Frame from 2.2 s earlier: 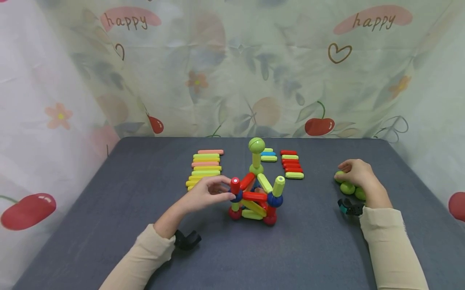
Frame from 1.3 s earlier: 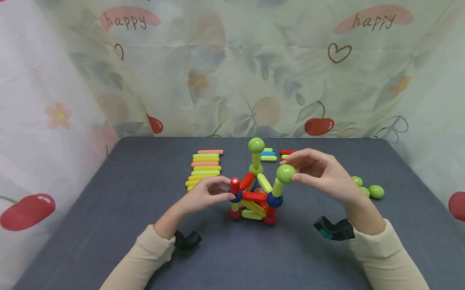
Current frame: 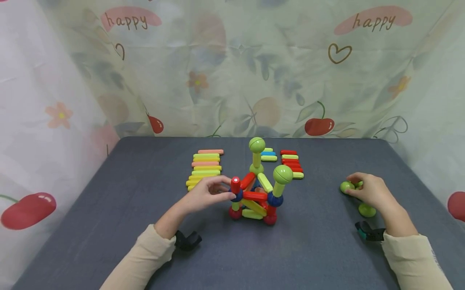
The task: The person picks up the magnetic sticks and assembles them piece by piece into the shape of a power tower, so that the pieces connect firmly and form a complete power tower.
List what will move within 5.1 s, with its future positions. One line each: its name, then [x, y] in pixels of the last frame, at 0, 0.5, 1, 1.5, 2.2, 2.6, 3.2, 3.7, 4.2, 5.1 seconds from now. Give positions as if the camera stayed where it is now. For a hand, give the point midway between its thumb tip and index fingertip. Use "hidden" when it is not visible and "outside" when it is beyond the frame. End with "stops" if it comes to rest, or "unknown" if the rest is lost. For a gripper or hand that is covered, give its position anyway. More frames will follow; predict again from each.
magnetic stick tower: [255, 196] [256, 196] [266, 195] [270, 197] stops
green magnetic ball: [283, 175] [283, 175] [296, 169] [302, 164] stops
green magnetic ball: [347, 188] [335, 179] [315, 155] [261, 181] [262, 182] [266, 185] stops
short red magnetic stick: [235, 186] [236, 186] [251, 190] [259, 196] [259, 196] [262, 200] stops
long yellow magnetic stick: [191, 188] [191, 188] [191, 188] [191, 188] [191, 188] [191, 188] [208, 197] [234, 167] [259, 173] [261, 177]
left hand: [236, 190] [237, 190] [249, 195] [257, 197] [257, 199] [236, 197] [212, 195] [233, 169] [254, 175] [259, 178]
right hand: [341, 184] [330, 177] [316, 157] [264, 182] [292, 160] [296, 164] stops

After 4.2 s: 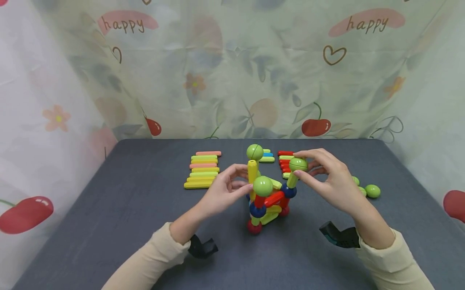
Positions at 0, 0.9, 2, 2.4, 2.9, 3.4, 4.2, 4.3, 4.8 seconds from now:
green magnetic ball: [263, 186] [263, 186] [263, 186] [263, 186] [251, 244] [250, 201] [258, 185] stops
short red magnetic stick: [259, 201] [259, 201] [259, 201] [259, 201] [237, 234] [244, 221] [257, 199] stops
left hand: [252, 177] [257, 180] [254, 181] [246, 216] [238, 234] [246, 209] [257, 198] [257, 198] [228, 180]

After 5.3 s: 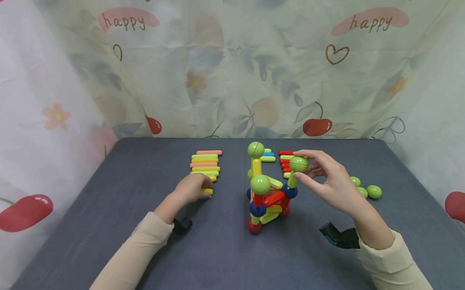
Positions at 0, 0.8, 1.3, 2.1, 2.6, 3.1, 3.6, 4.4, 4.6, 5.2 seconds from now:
magnetic stick tower: [270, 198] [270, 199] [270, 198] [272, 201] [273, 202] [270, 199] [269, 198] [269, 197] [266, 197] [253, 196]
green magnetic ball: [299, 165] [299, 165] [299, 164] [300, 164] [296, 166] [296, 167] [297, 166] [296, 165] [292, 162] [275, 155]
long yellow magnetic stick: [256, 169] [256, 169] [256, 169] [256, 169] [256, 169] [256, 169] [256, 169] [257, 169] [254, 170] [243, 181]
long yellow magnetic stick: [207, 191] [246, 152] [279, 176] [280, 184] [280, 186] [279, 186] [279, 186] [278, 186] [277, 184] [270, 181]
long yellow magnetic stick: [211, 179] [211, 179] [211, 179] [211, 179] [211, 179] [211, 179] [211, 179] [208, 177] [207, 174] [221, 142]
left hand: [213, 191] [232, 151] [274, 175] [274, 182] [270, 184] [267, 183] [221, 171] [212, 179] [215, 171] [219, 139]
right hand: [293, 164] [293, 164] [293, 164] [294, 164] [291, 167] [291, 166] [294, 177] [289, 188] [286, 185] [272, 178]

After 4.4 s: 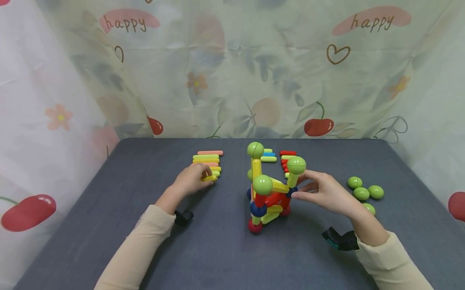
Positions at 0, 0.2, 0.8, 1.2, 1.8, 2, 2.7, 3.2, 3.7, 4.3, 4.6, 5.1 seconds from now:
magnetic stick tower: [270, 197] [266, 198] [254, 196] [251, 196] stops
green magnetic ball: [296, 165] [293, 162] [276, 156] [271, 154] [269, 154] [269, 154] [266, 149] [268, 149] [266, 149] [266, 149] [268, 150] [270, 152]
long yellow magnetic stick: [256, 170] [254, 171] [244, 182] [242, 183] stops
long yellow magnetic stick: [279, 186] [278, 185] [270, 181] hidden hidden hidden hidden hidden hidden hidden hidden hidden
long yellow magnetic stick: [209, 178] [207, 174] [221, 143] [232, 147] [243, 159] [244, 159] [246, 164] [248, 165] [248, 165] [248, 165] [250, 165] [252, 166]
left hand: [214, 180] [215, 171] [220, 139] [233, 144] [243, 150] [247, 150] [254, 153] [254, 156] [248, 153] [229, 175] [231, 175] [233, 177]
right hand: [290, 188] [287, 185] [273, 178] [269, 176] [266, 172] [266, 170] [264, 168] [264, 167] [263, 166] [263, 167] [264, 167] [268, 170]

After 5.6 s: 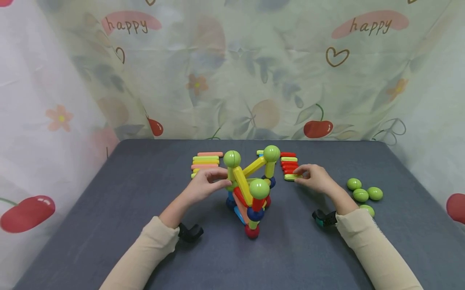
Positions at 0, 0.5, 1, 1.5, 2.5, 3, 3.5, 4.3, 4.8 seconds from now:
magnetic stick tower: [251, 197] [251, 196] [255, 196] [255, 196] [238, 187] [234, 186] [235, 186] [237, 187] [242, 189]
green magnetic ball: [272, 154] [273, 154] [277, 155] [279, 155] [256, 147] stops
green magnetic ball: [259, 189] [259, 188] [261, 188] [262, 188] [242, 180] [239, 178] [238, 178] [247, 180] [253, 182]
short red magnetic stick: [257, 205] [257, 205] [259, 204] [259, 204] [241, 196] [238, 194] [238, 194] [245, 196] [252, 198]
long yellow magnetic stick: [243, 186] [244, 185] [246, 184] [247, 183] [228, 178] [225, 177] [225, 177] [229, 180] [235, 183]
long yellow magnetic stick: [254, 167] [255, 166] [259, 167] [258, 167] [239, 162] [236, 160] [236, 160] [237, 161] [240, 163]
short lime magnetic stick: [291, 177] [293, 167] [272, 140] [259, 152] [237, 150] [233, 148] [233, 148] [235, 151] [238, 152]
short lime magnetic stick: hidden hidden hidden hidden [268, 161] [267, 161] [266, 152] [263, 161] [258, 161]
left hand: [234, 178] [234, 177] [239, 175] [239, 175] [221, 172] [217, 170] [218, 170] [220, 174] [223, 179]
right hand: [292, 176] [292, 169] [275, 145] [263, 154] [272, 151] [266, 159] [267, 153] [265, 160] [258, 161]

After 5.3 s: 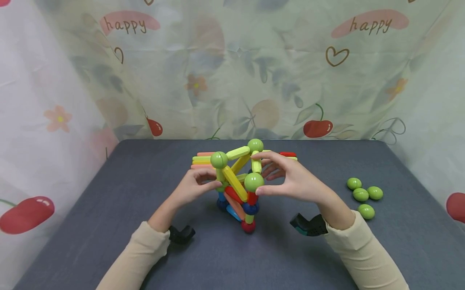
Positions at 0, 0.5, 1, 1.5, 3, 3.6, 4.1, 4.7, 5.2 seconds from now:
magnetic stick tower: [241, 189] [242, 189] [241, 190] [241, 190] [260, 196] [256, 183] stops
green magnetic ball: [255, 146] [257, 148] [257, 149] [257, 149] [265, 151] [254, 141] stops
green magnetic ball: [254, 183] [253, 182] [254, 182] [254, 182] [286, 184] [281, 168] stops
short red magnetic stick: [252, 199] [252, 199] [252, 199] [252, 199] [280, 203] [277, 187] [278, 182] stops
long yellow magnetic stick: [235, 184] [235, 184] [235, 184] [235, 184] [260, 195] [258, 183] stops
long yellow magnetic stick: [240, 164] [240, 164] [241, 165] [241, 165] [259, 167] [252, 159] stops
short lime magnetic stick: [238, 153] [239, 154] [239, 154] [239, 154] [252, 163] [246, 155] stops
short lime magnetic stick: [256, 162] [255, 163] [255, 163] [255, 163] [273, 163] [265, 152] stops
short red magnetic stick: [292, 173] [292, 173] [292, 173] [292, 174] [262, 180] [260, 169] stops
short red magnetic stick: [290, 168] [290, 168] [290, 168] [290, 168] [290, 168] [290, 168] [290, 168] [294, 170] [276, 130]
left hand: [223, 179] [223, 179] [223, 179] [222, 180] [238, 196] [238, 190] stops
right hand: [253, 173] [254, 172] [284, 160] [293, 175] [268, 184] [267, 170] [286, 158] [288, 172] [274, 131]

